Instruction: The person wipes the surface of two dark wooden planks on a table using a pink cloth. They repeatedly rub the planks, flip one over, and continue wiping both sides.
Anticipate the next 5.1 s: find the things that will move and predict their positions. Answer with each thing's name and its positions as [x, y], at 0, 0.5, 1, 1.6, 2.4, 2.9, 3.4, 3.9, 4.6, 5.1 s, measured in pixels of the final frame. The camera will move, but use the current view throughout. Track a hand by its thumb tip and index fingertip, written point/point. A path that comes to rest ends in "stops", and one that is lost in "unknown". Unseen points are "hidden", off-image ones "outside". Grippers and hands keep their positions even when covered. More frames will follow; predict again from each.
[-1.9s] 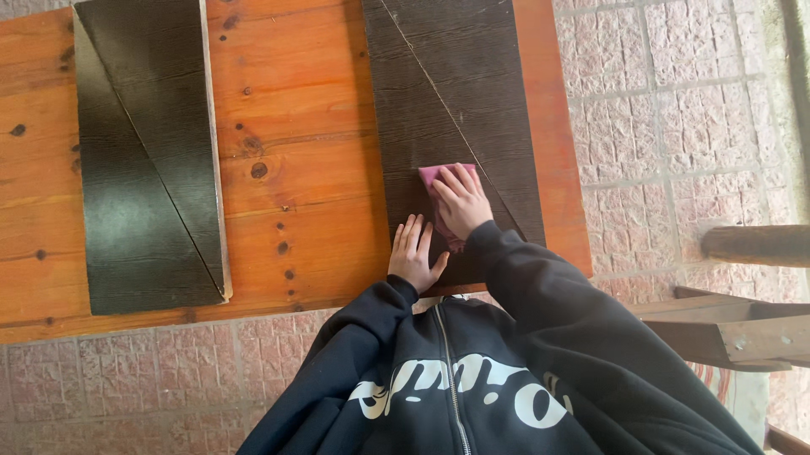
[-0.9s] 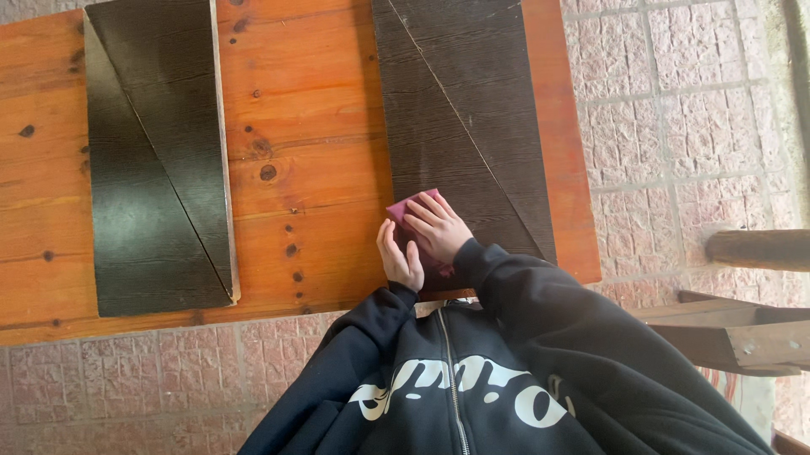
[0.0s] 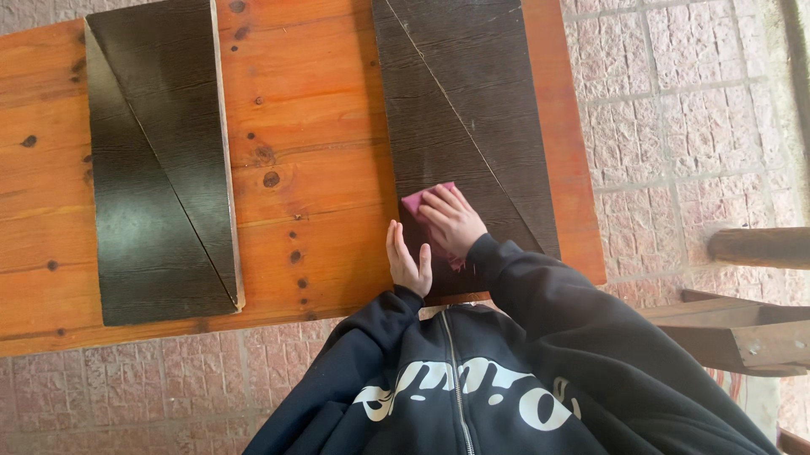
pink cloth: [435, 219] [425, 212] [448, 189] [461, 182] [440, 178] [443, 173] [441, 184] [427, 184] [441, 184] [440, 178]
left hand: [425, 245]/[400, 224] [439, 249]/[414, 226] [443, 252]/[426, 224] [449, 226]/[426, 199] stops
right hand: [428, 223]/[418, 206] [417, 218]/[405, 203] [440, 189]/[433, 168] [452, 182]/[446, 161] [432, 180]/[423, 158] [435, 175]/[426, 154] [438, 187]/[421, 176] [426, 190]/[409, 180] [435, 186]/[424, 170] [431, 183]/[420, 166]

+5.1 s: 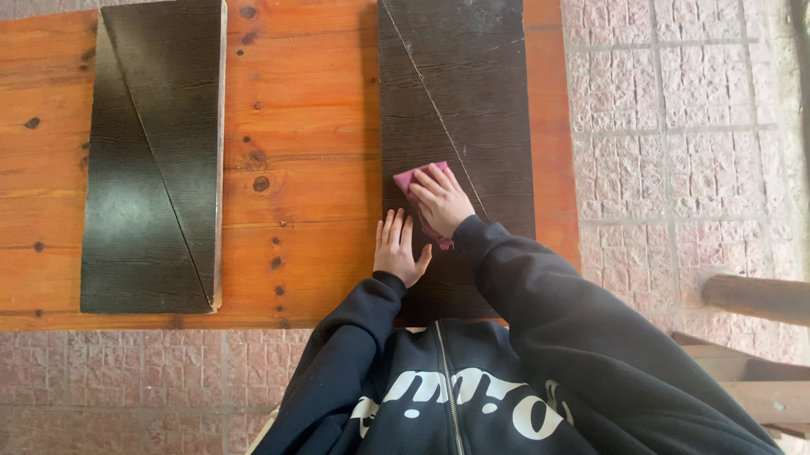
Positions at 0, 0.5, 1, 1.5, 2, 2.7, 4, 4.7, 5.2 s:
pink cloth: [428, 198] [434, 178] [437, 172] [421, 179] [395, 166] [400, 157] [389, 133] [396, 121] [416, 120]
left hand: [428, 247]/[411, 217] [427, 245]/[411, 217] [418, 208]/[401, 179] [409, 198]/[381, 167] [409, 195]/[377, 165] [400, 189]/[373, 161] [398, 165]/[374, 139] stops
right hand: [418, 203]/[408, 185] [421, 173]/[416, 156] [428, 173]/[421, 153] [412, 181]/[404, 162] [388, 171]/[375, 155] [389, 165]/[379, 146] [380, 138]/[368, 119] [387, 122]/[380, 103] [404, 117]/[403, 96]

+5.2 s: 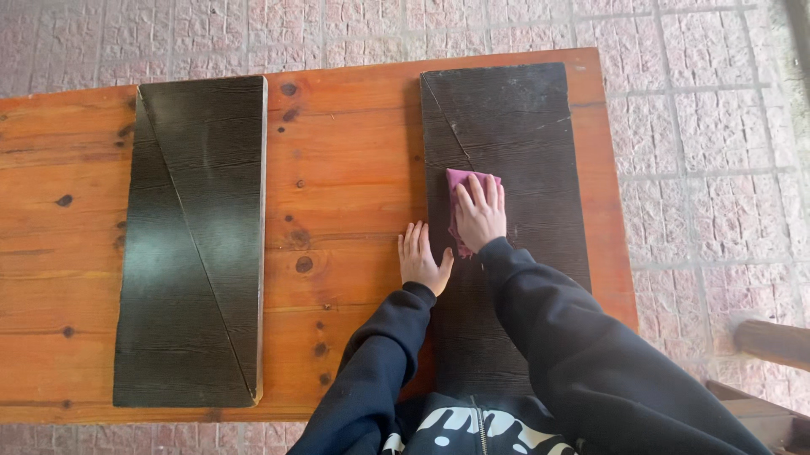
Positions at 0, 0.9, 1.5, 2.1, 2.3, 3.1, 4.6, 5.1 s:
pink cloth: [471, 207] [452, 204] [448, 187] [447, 167] [441, 169] [436, 139] [428, 136] [452, 197]
left hand: [448, 252]/[427, 225] [438, 219]/[418, 190] [437, 220]/[426, 193] [428, 185]/[417, 166] [429, 190]/[419, 166] [431, 175]/[416, 148] [419, 171]/[418, 161] [419, 174]/[415, 170]
right hand: [458, 203]/[458, 184] [446, 202]/[434, 188] [439, 183]/[433, 163] [435, 163]/[430, 143] [429, 166]/[423, 147] [422, 134]/[417, 115] [430, 130]/[415, 121] [452, 191]/[437, 183]

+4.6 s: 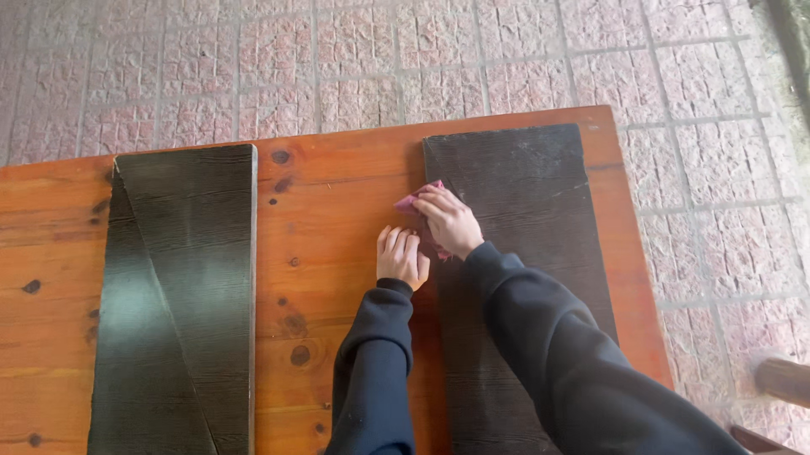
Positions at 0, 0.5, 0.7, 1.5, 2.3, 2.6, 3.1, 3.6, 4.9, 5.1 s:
pink cloth: [428, 212] [455, 283] [467, 336] outside [651, 444] [659, 446] outside stops
left hand: [419, 253]/[418, 241] [419, 256]/[415, 252] [428, 263]/[416, 252] outside/[643, 434] outside outside outside outside outside outside
right hand: [430, 211]/[413, 202] [458, 289]/[441, 281] [479, 351]/[463, 342] outside outside outside outside outside outside outside

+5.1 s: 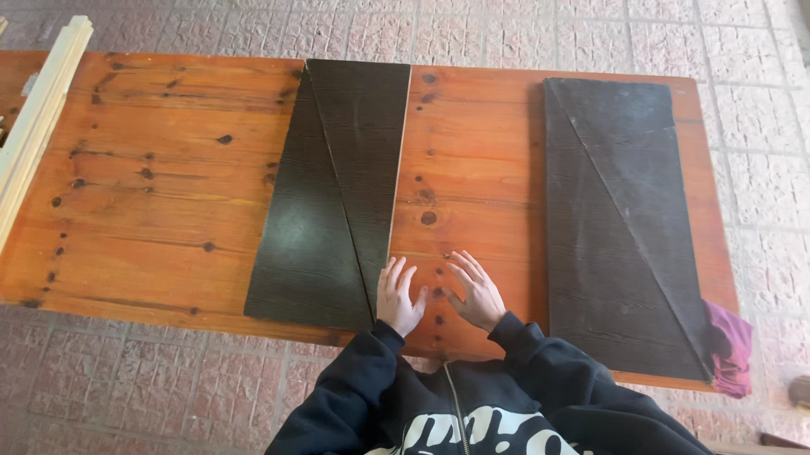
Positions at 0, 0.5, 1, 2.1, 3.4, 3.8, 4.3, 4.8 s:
dark triangular wooden plank: [363, 148] [363, 148] [363, 148] [364, 147] [374, 140] [376, 144] [366, 118] [430, 143]
left hand: [425, 287]/[415, 268] [352, 265]/[346, 245] [306, 268]/[306, 250] [329, 266]/[329, 254] [383, 197]/[361, 188] [381, 214]/[366, 192] [370, 214]/[356, 184] [433, 224]/[420, 199]
right hand: [444, 289]/[447, 265] [373, 266]/[384, 244] [337, 264]/[355, 246] [359, 262]/[379, 238] [380, 279]/[394, 257] [384, 282]/[397, 264] [369, 308]/[378, 278] [433, 329]/[444, 304]

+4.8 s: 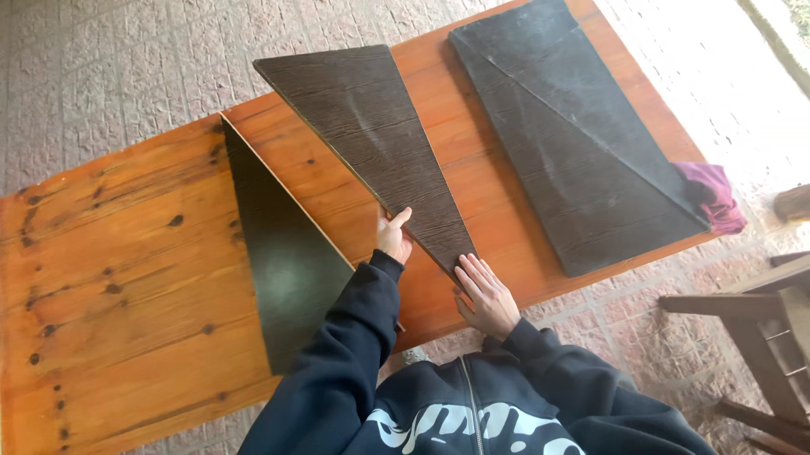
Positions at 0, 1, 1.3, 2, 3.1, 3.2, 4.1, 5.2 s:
dark triangular wooden plank: [372, 133] [442, 92] [447, 95] [449, 99] [451, 94] stops
left hand: [410, 203]/[387, 186] [470, 160]/[446, 152] [476, 158]/[451, 157] [477, 157]/[452, 179] [481, 148]/[445, 171] [486, 146]/[455, 171] [486, 144]/[453, 172] [484, 148]/[461, 180]
right hand: [455, 296]/[454, 269] [530, 250]/[532, 215] [522, 255]/[531, 215] [523, 255]/[529, 218] [534, 242]/[528, 216] stops

